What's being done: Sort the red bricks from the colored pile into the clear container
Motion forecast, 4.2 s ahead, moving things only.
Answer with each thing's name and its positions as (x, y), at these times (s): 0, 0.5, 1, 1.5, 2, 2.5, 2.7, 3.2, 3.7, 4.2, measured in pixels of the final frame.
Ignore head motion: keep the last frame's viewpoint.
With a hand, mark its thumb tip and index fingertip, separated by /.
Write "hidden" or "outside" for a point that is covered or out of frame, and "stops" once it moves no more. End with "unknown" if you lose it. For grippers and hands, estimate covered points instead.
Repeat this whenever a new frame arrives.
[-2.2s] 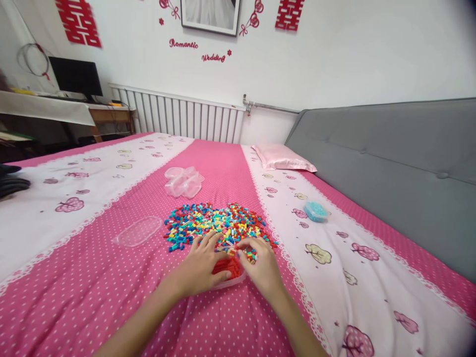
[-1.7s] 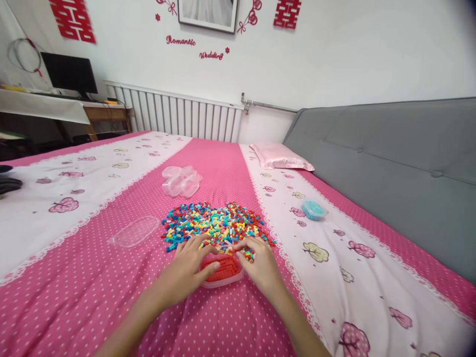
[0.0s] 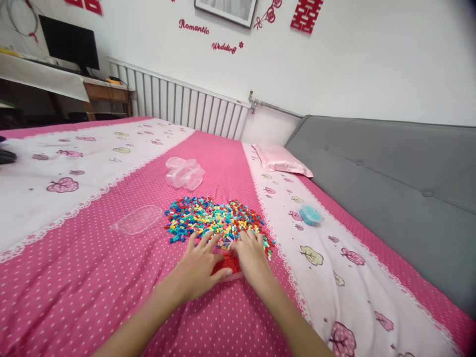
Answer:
left hand: (232, 269)/(226, 264) (232, 270)/(228, 260) (232, 270)/(228, 260) (232, 271)/(229, 257) (199, 237)/(201, 240) (175, 244)/(182, 235) (178, 243)/(186, 233) (185, 240)/(188, 241) (186, 241)/(187, 239) (189, 250)/(196, 244)
right hand: (232, 247)/(231, 255) (233, 247)/(231, 254) (232, 249)/(230, 253) (231, 250)/(228, 253) (245, 242)/(234, 240) (258, 249)/(249, 246) (259, 249)/(249, 245) (260, 254)/(251, 247) (271, 251)/(265, 233) (269, 236)/(262, 229)

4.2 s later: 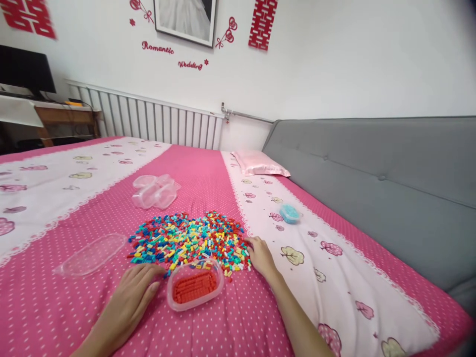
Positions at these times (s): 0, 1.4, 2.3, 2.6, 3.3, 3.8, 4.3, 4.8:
clear container of red bricks: (195, 286) (193, 287) (200, 294) (198, 295) (193, 297) (197, 293) stops
small red brick: hidden hidden (205, 247) (200, 257) (188, 283) (194, 277) stops
left hand: (154, 283)/(165, 274) (183, 318)/(179, 267) (190, 313)/(188, 272) (192, 316)/(187, 272) (183, 285)/(185, 281) (188, 276)/(193, 276) stops

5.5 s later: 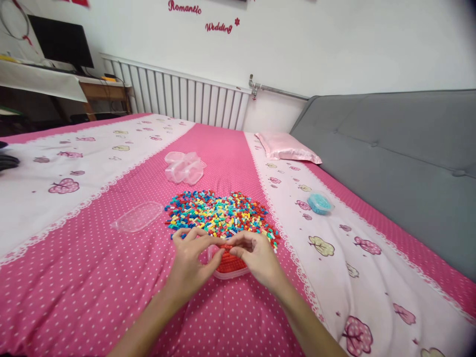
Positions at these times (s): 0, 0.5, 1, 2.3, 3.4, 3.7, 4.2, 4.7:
left hand: (218, 246)/(225, 244) (218, 250)/(225, 253) (214, 242)/(218, 241) (224, 277)/(214, 237) (225, 279)/(215, 240) stops
right hand: (228, 251)/(227, 246) (229, 253)/(227, 251) (232, 246)/(225, 245) (234, 252)/(225, 257) (224, 254)/(219, 255) (223, 255)/(221, 257) (222, 257)/(222, 259) (225, 253)/(225, 256)

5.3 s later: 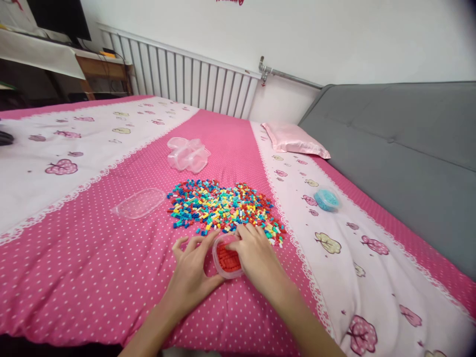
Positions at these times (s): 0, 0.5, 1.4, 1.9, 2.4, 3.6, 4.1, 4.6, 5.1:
clear container of red bricks: (233, 255) (234, 255) (236, 255) (237, 261) (230, 264) (229, 266) (229, 265) (228, 265) (232, 263)
left hand: (227, 269)/(219, 233) (227, 269)/(220, 234) (222, 270)/(219, 238) (221, 274)/(220, 241) (223, 277)/(221, 241) (223, 276)/(221, 241) (223, 276)/(220, 240) (224, 276)/(221, 239) (230, 280)/(220, 240)
right hand: (228, 248)/(228, 251) (240, 240)/(229, 241) (264, 226)/(255, 226) (258, 231)/(249, 230) (231, 249)/(226, 245) (230, 249)/(221, 244) (230, 251)/(220, 246) (227, 251)/(221, 246) (237, 249)/(228, 248)

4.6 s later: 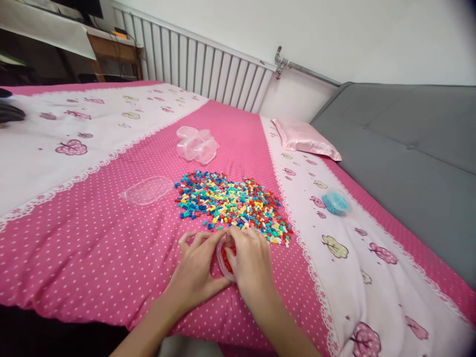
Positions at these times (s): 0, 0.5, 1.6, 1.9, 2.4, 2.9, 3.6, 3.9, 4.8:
clear container of red bricks: (235, 259) (239, 257) (237, 256) (237, 257) (237, 258) (239, 257) (238, 256) (238, 254) (224, 239)
left hand: (229, 269)/(229, 233) (235, 273)/(228, 233) (227, 267)/(227, 232) (231, 269)/(227, 232) (230, 269)/(227, 232) (233, 272)/(227, 232) (233, 271)/(227, 232) (224, 267)/(224, 232) (204, 244)/(207, 220)
right hand: (233, 245)/(227, 240) (244, 244)/(235, 242) (230, 243)/(228, 248) (233, 242)/(231, 251) (231, 243)/(229, 254) (238, 242)/(234, 250) (230, 248)/(230, 258) (241, 237)/(235, 241) (286, 221)/(280, 214)

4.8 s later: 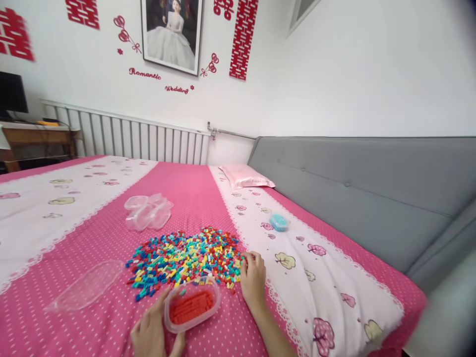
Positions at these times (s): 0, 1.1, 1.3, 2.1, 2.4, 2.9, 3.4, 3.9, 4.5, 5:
clear container of red bricks: (193, 306) hidden hidden (196, 314) (201, 323) (200, 326) stops
small red brick: hidden (234, 237) (234, 237) (234, 236) (223, 249) hidden hidden hidden hidden hidden
right hand: (246, 261)/(241, 256) (230, 235)/(233, 231) (228, 235)/(231, 232) (228, 230)/(230, 228) (223, 250)/(218, 243) (206, 305)/(195, 313) (207, 306)/(198, 314) (198, 310)/(189, 316) (198, 315)/(188, 323) (202, 308)/(193, 316)

